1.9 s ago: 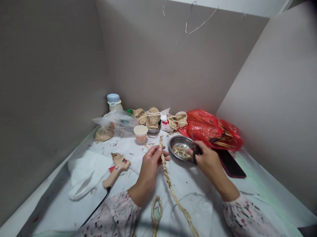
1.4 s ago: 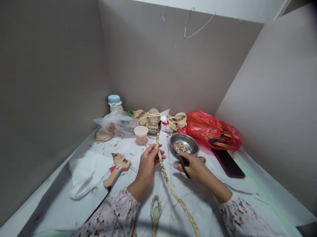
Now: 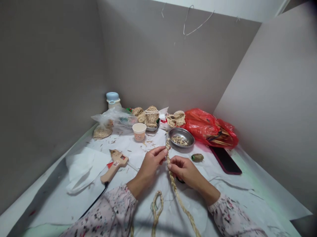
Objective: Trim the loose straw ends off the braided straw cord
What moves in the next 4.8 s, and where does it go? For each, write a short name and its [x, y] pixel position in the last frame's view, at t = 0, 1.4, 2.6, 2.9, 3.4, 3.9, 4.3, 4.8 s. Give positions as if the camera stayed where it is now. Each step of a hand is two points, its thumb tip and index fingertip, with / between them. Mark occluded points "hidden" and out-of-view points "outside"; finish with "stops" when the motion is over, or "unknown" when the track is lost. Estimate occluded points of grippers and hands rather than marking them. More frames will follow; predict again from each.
braided straw cord: [174, 186] [173, 189] [180, 199] [181, 197] [180, 196] [180, 193] [179, 190] [179, 191]
left hand: [169, 150]/[170, 153] [181, 161]/[182, 167] [182, 163]/[183, 173] [183, 166]/[186, 172] [185, 167]/[186, 172] [181, 163]/[181, 169] [181, 164]/[179, 168] [179, 161]/[179, 167]
right hand: [168, 165]/[170, 169] [181, 153]/[178, 156] [187, 150]/[185, 153] [190, 148]/[188, 153] [187, 150]/[183, 152] [186, 150]/[185, 154] [185, 151]/[182, 155] [181, 155]/[182, 160]

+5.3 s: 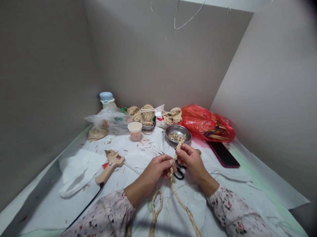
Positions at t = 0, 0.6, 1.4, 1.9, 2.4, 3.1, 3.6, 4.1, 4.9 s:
braided straw cord: [173, 187] [163, 185] [171, 180] [170, 179] [170, 179] [169, 179] [169, 179] stops
black-handled scissors: [177, 169] [177, 169] [177, 169] [175, 166] [175, 165] [186, 157] [179, 159] stops
left hand: [176, 162]/[177, 166] [177, 160]/[176, 166] [169, 154]/[168, 153] [170, 154]/[166, 151] [166, 152]/[167, 153] [167, 152]/[163, 152] [168, 153]/[166, 153] [169, 155]/[168, 156] [168, 155]/[167, 157]
right hand: [177, 150]/[177, 154] [178, 149]/[177, 153] [175, 156]/[175, 153] [173, 161]/[173, 159] [178, 169]/[175, 162] [190, 162]/[184, 154] [184, 165]/[177, 151] [184, 165]/[176, 153] [186, 166]/[176, 156]

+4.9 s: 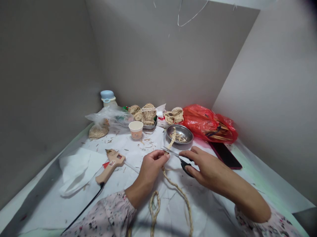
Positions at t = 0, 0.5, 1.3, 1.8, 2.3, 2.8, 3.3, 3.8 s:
black-handled scissors: [182, 161] [182, 161] [181, 161] [181, 161] [181, 161] [180, 160] [180, 160] [188, 153]
right hand: [188, 167]/[179, 156] [188, 167]/[179, 157] [187, 167]/[178, 156] [186, 168]/[177, 156] [186, 168]/[176, 157] [184, 168]/[176, 156] [185, 166]/[176, 155] [190, 158]/[184, 144]

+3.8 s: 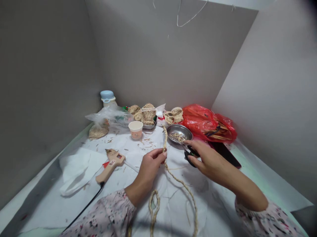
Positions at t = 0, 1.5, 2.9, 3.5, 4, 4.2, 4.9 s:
braided straw cord: [176, 178] [182, 175] [173, 173] [168, 178] [186, 180] [189, 177] [183, 178]
black-handled scissors: [188, 152] [181, 168] [185, 174] stops
left hand: [168, 154]/[168, 152] [159, 147]/[160, 143] [156, 145]/[158, 143] [166, 151]/[172, 150] [184, 167]/[182, 163] [185, 174]/[183, 167] [180, 163]/[177, 173]
right hand: [190, 157]/[183, 143] [187, 175]/[190, 183] [175, 142]/[175, 146] [169, 141]/[165, 147] [178, 140]/[177, 146] [180, 139]/[178, 144] [180, 141]/[179, 143]

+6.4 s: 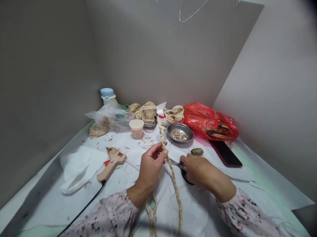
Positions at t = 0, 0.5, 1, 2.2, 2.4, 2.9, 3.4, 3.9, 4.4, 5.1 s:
braided straw cord: [174, 179] [172, 177] [175, 177] [175, 180] [175, 180] [174, 180] [174, 177] [173, 172] [178, 171] [179, 172]
black-handled scissors: [183, 169] [190, 159] [179, 153] [178, 154] [178, 154] [181, 150] [186, 158] [184, 168] stops
left hand: [169, 150]/[166, 143] [163, 148]/[159, 142] [165, 148]/[162, 143] [166, 152]/[163, 159] [167, 152]/[165, 159] [167, 151]/[167, 151] [164, 148]/[164, 142] [168, 152]/[168, 144] [178, 158]/[180, 161] [185, 167]/[186, 176]
right hand: [191, 170]/[183, 165] [196, 165]/[189, 158] [185, 160]/[175, 148] [183, 161]/[174, 152] [182, 161]/[173, 150] [184, 154]/[176, 144] [191, 161]/[186, 155] [184, 165]/[179, 158] [180, 135]/[174, 136] [190, 132]/[184, 135]

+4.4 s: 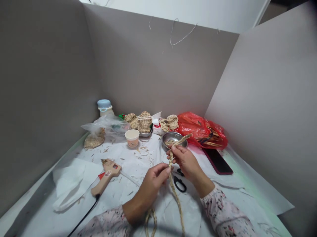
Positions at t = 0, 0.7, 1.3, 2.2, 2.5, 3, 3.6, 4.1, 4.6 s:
braided straw cord: [171, 182] [172, 183] [170, 187] [171, 184] [171, 184] [174, 189] stops
left hand: [170, 169]/[173, 172] [178, 178]/[179, 187] [175, 178]/[174, 184] [175, 180]/[178, 185] [176, 180]/[180, 185] [179, 176]/[179, 180] [181, 186]/[180, 182] [178, 182]/[177, 178] [177, 182]/[178, 178]
right hand: [172, 147]/[168, 148] [182, 143]/[177, 146] [177, 147]/[173, 151] [180, 147]/[177, 153] [184, 145]/[182, 152] [174, 150]/[172, 158] [180, 148]/[175, 154] [169, 159]/[170, 164] [172, 155]/[172, 161]

